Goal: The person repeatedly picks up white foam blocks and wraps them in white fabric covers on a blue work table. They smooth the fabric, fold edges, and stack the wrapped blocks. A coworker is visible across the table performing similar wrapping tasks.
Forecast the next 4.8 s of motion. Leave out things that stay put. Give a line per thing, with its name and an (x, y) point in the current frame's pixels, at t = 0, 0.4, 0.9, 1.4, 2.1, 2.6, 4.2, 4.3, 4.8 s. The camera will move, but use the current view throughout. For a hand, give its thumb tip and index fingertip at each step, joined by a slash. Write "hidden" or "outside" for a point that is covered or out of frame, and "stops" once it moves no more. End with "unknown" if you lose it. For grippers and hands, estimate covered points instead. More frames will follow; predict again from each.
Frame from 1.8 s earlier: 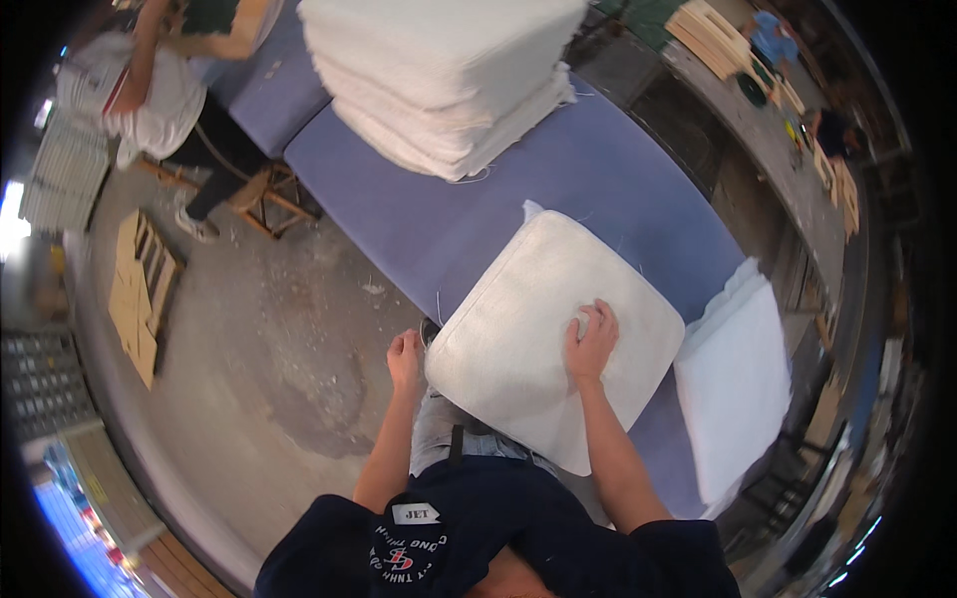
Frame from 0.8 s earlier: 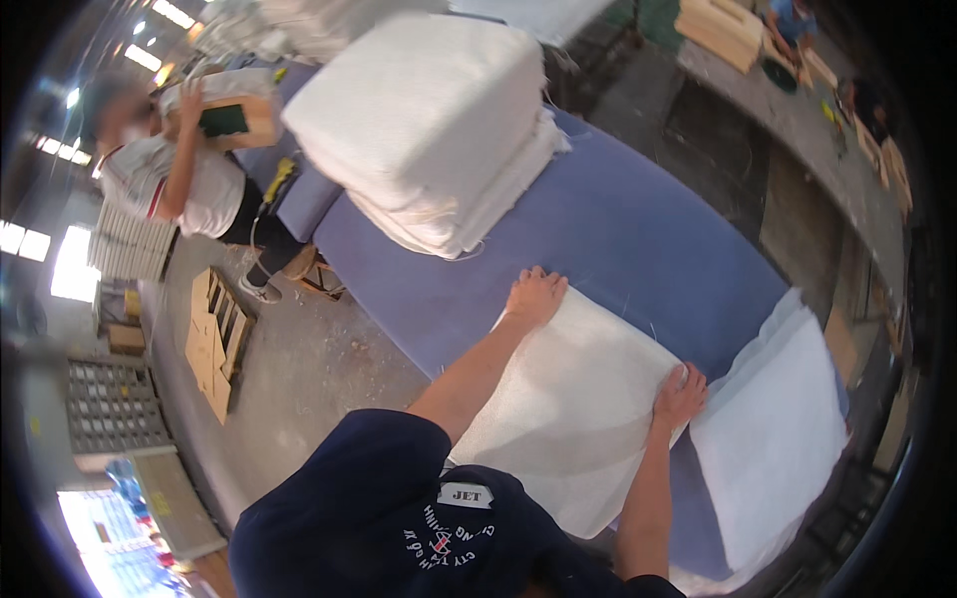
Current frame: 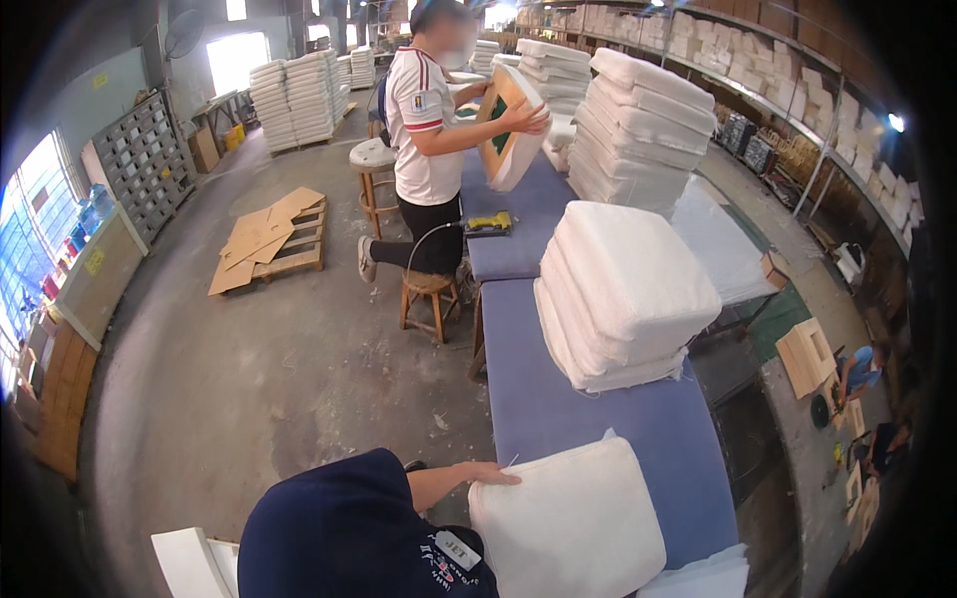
white fabric-covered cushion: (568, 523) (535, 507) (497, 459) (651, 308) (634, 254) (655, 307) (630, 296) (627, 300) (638, 308)
left hand: (519, 480)/(510, 473) (481, 475)/(479, 481) (447, 393)/(468, 375) (534, 225)/(556, 195) (596, 209)/(599, 199) (663, 218)/(663, 209) (673, 215)/(661, 218) (671, 214)/(660, 218) (664, 222)/(662, 227)
right hand: (547, 531)/(551, 528) (515, 496)/(512, 490) (471, 565)/(480, 540) (618, 493)/(635, 467) (675, 320)/(691, 321) (711, 279)/(729, 289) unknown

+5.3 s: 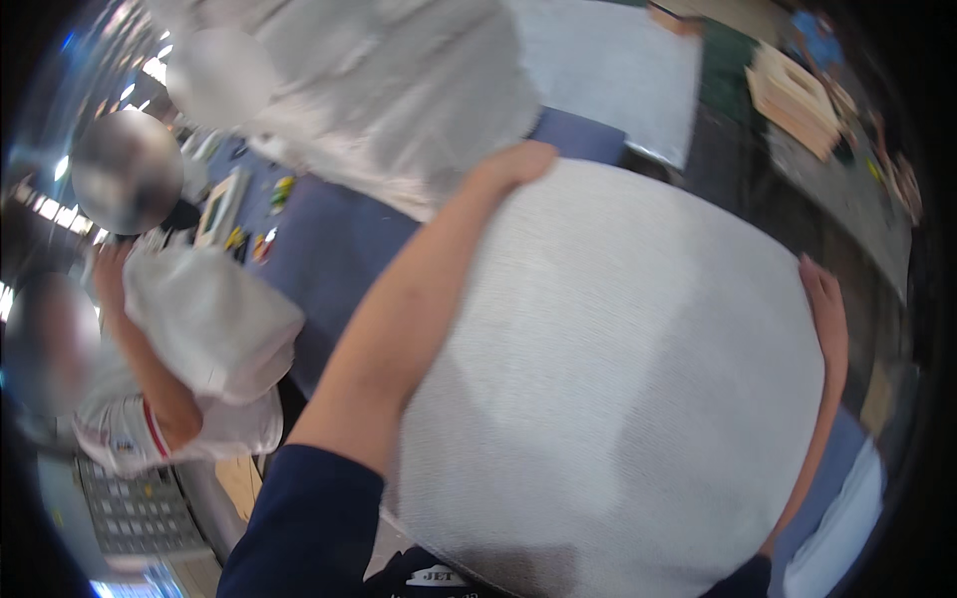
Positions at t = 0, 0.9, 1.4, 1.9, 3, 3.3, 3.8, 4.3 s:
left hand: (550, 156)/(545, 164) (374, 471)/(362, 424) (307, 536)/(327, 539) (173, 496)/(192, 504) outside outside outside outside
right hand: (807, 259)/(803, 265) (636, 495)/(646, 492) (488, 585)/(505, 590) (207, 449)/(213, 446) outside outside outside outside

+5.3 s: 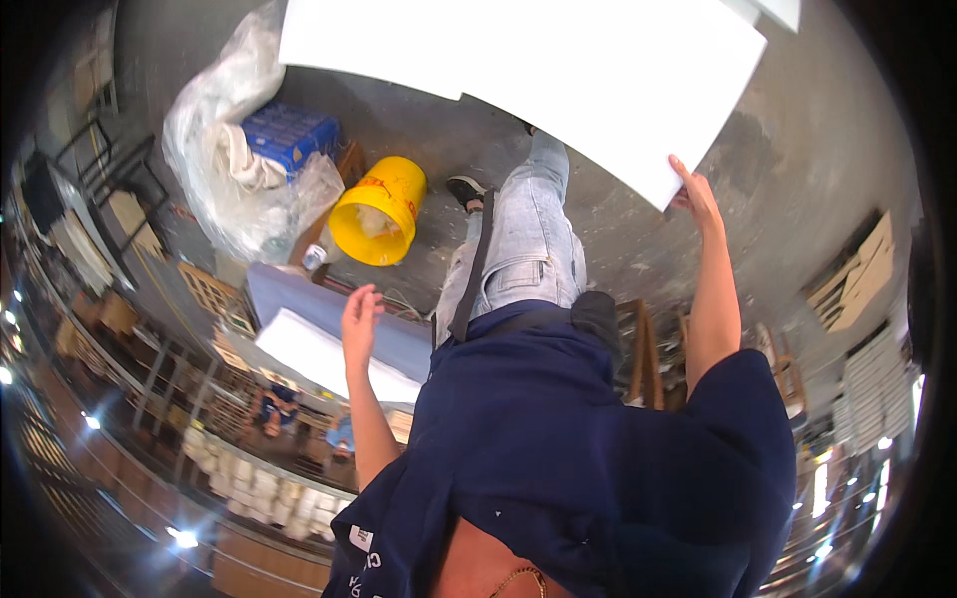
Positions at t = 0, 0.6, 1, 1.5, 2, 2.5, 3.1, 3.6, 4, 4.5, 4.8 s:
white foam block with wooden base: (616, 82) (613, 58) (582, 212) (445, 458) (506, 407) (506, 407) (506, 407) (506, 407) (504, 406) (470, 467) (470, 463)
left hand: (370, 295)/(374, 287) (452, 306)/(454, 297) (518, 315)/(518, 304) (507, 435)/(494, 413) (610, 393)/(606, 383) (612, 413)/(624, 410) (608, 413)/(621, 416) (577, 405)/(578, 398) (570, 410)/(577, 399) (520, 495)/(527, 486) (510, 498)/(522, 488)
right hand: (674, 159)/(673, 172) (645, 170)/(647, 152) (591, 189)/(566, 151) (474, 468)/(461, 445) (499, 403)/(489, 385) (428, 531)/(418, 528) (497, 368)/(483, 353) (487, 341)/(484, 329) (479, 373)/(464, 355) (420, 476)/(412, 461) (416, 482)/(410, 462)

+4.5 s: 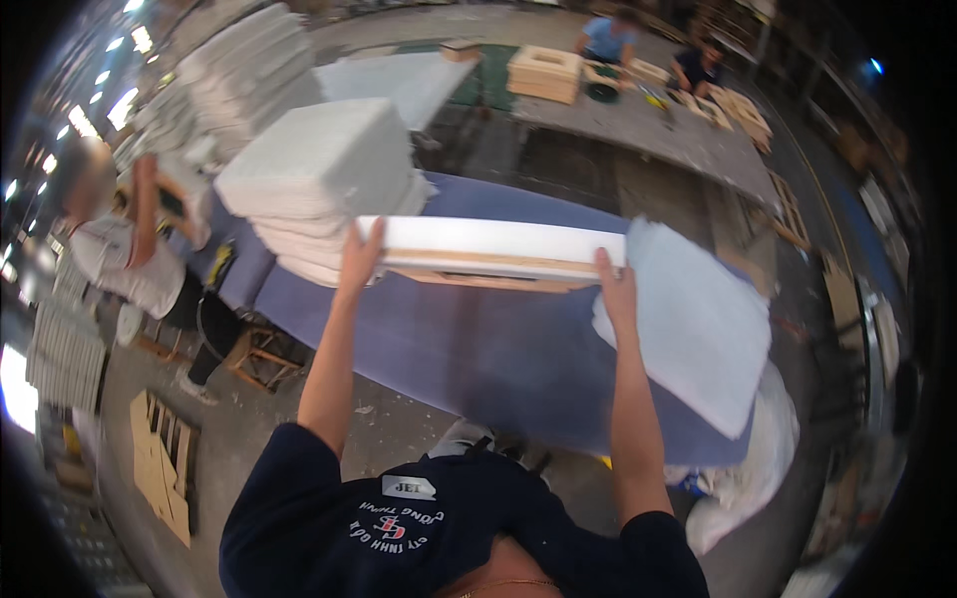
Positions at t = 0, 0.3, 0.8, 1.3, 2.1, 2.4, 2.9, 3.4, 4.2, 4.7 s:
white foam block with wooden base: (490, 250) (485, 231) (490, 232) (491, 228) (488, 231) (491, 223) (495, 258) (488, 356) (484, 362) (484, 362)
left hand: (373, 226)/(365, 226) (383, 186)/(367, 190) (409, 199)/(384, 185) (388, 186)/(370, 193) (371, 197)/(374, 202) (376, 183)/(377, 190) (366, 220)/(364, 227) (386, 404)/(380, 391) (383, 414)/(384, 410) (378, 498)/(378, 496)
right hand: (592, 252)/(601, 255) (590, 206)/(595, 219) (602, 205)/(607, 234) (600, 194)/(600, 220) (607, 209)/(604, 226) (604, 207)/(603, 224) (610, 266)/(607, 270) (576, 468)/(579, 465) (528, 523)/(524, 515) (532, 445)/(532, 441)

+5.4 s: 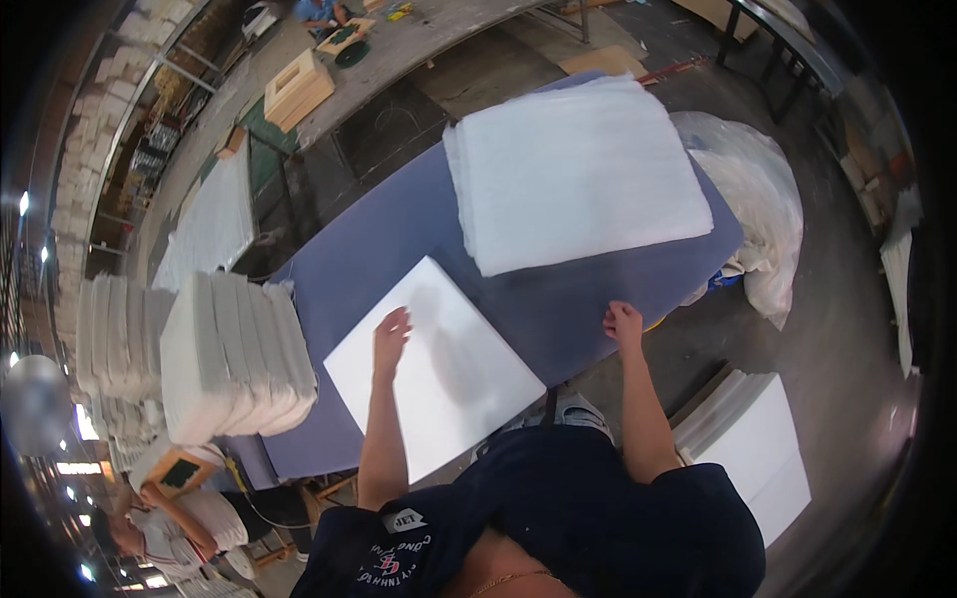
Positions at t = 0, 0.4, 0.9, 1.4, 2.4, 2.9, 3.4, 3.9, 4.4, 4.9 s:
thin white batting sheet: (576, 176) (585, 172) (584, 169) (567, 167) (381, 360) (403, 356) (400, 347) (338, 313) (332, 339) (422, 374)
left hand: (404, 315)/(404, 308) (490, 255)/(468, 260) (484, 188)/(474, 191) (397, 90)/(404, 89) (361, 449)/(366, 446) (387, 441)/(400, 432) (393, 437)/(402, 429) (289, 402)/(295, 393) (296, 468)/(299, 455) (384, 472)/(381, 473)
right hand: (612, 303)/(609, 303) (620, 310)/(611, 312) (620, 310)/(612, 313) (605, 259)/(590, 259) (499, 324)/(507, 319) (502, 320)/(511, 317) (454, 265)/(466, 255) (387, 183)/(390, 177) (470, 263)/(473, 251) (538, 345)/(550, 340)

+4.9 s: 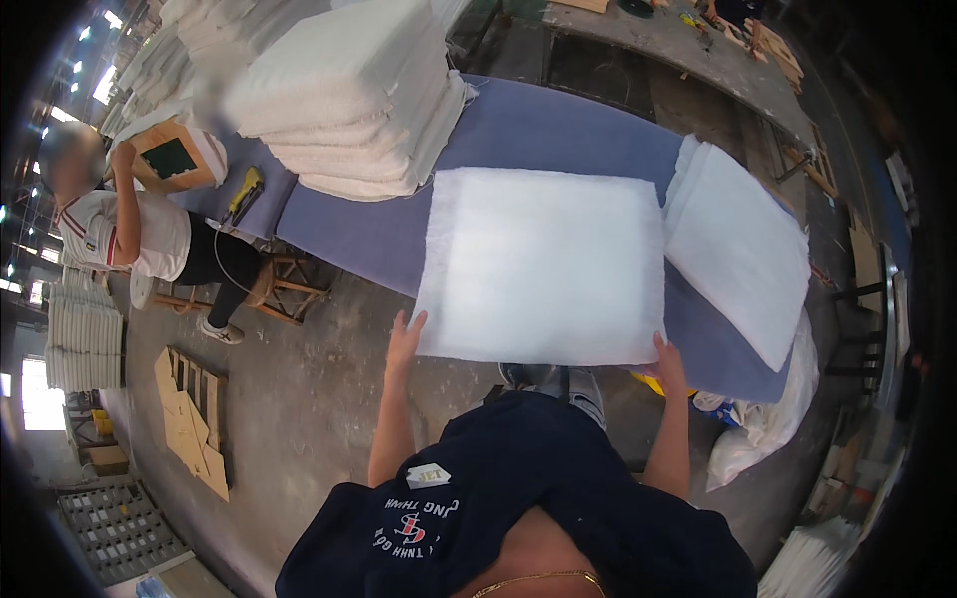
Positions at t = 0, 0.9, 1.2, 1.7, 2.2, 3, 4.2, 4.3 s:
thin white batting sheet: (541, 266) (541, 276) (542, 281) stops
left hand: (423, 315)/(406, 311) (429, 333)/(409, 331) (425, 350)/(411, 353) (416, 355)/(414, 355) (424, 370)/(415, 364) (480, 270)/(475, 262) (429, 250)/(425, 258) (426, 269)/(423, 278)
right hand: (657, 333)/(653, 337) (652, 347)/(654, 345) (650, 368)/(652, 366) (670, 362)/(671, 363) (645, 370)/(654, 358) (672, 258)/(679, 251) (666, 286)/(685, 283) (667, 305)/(685, 301)

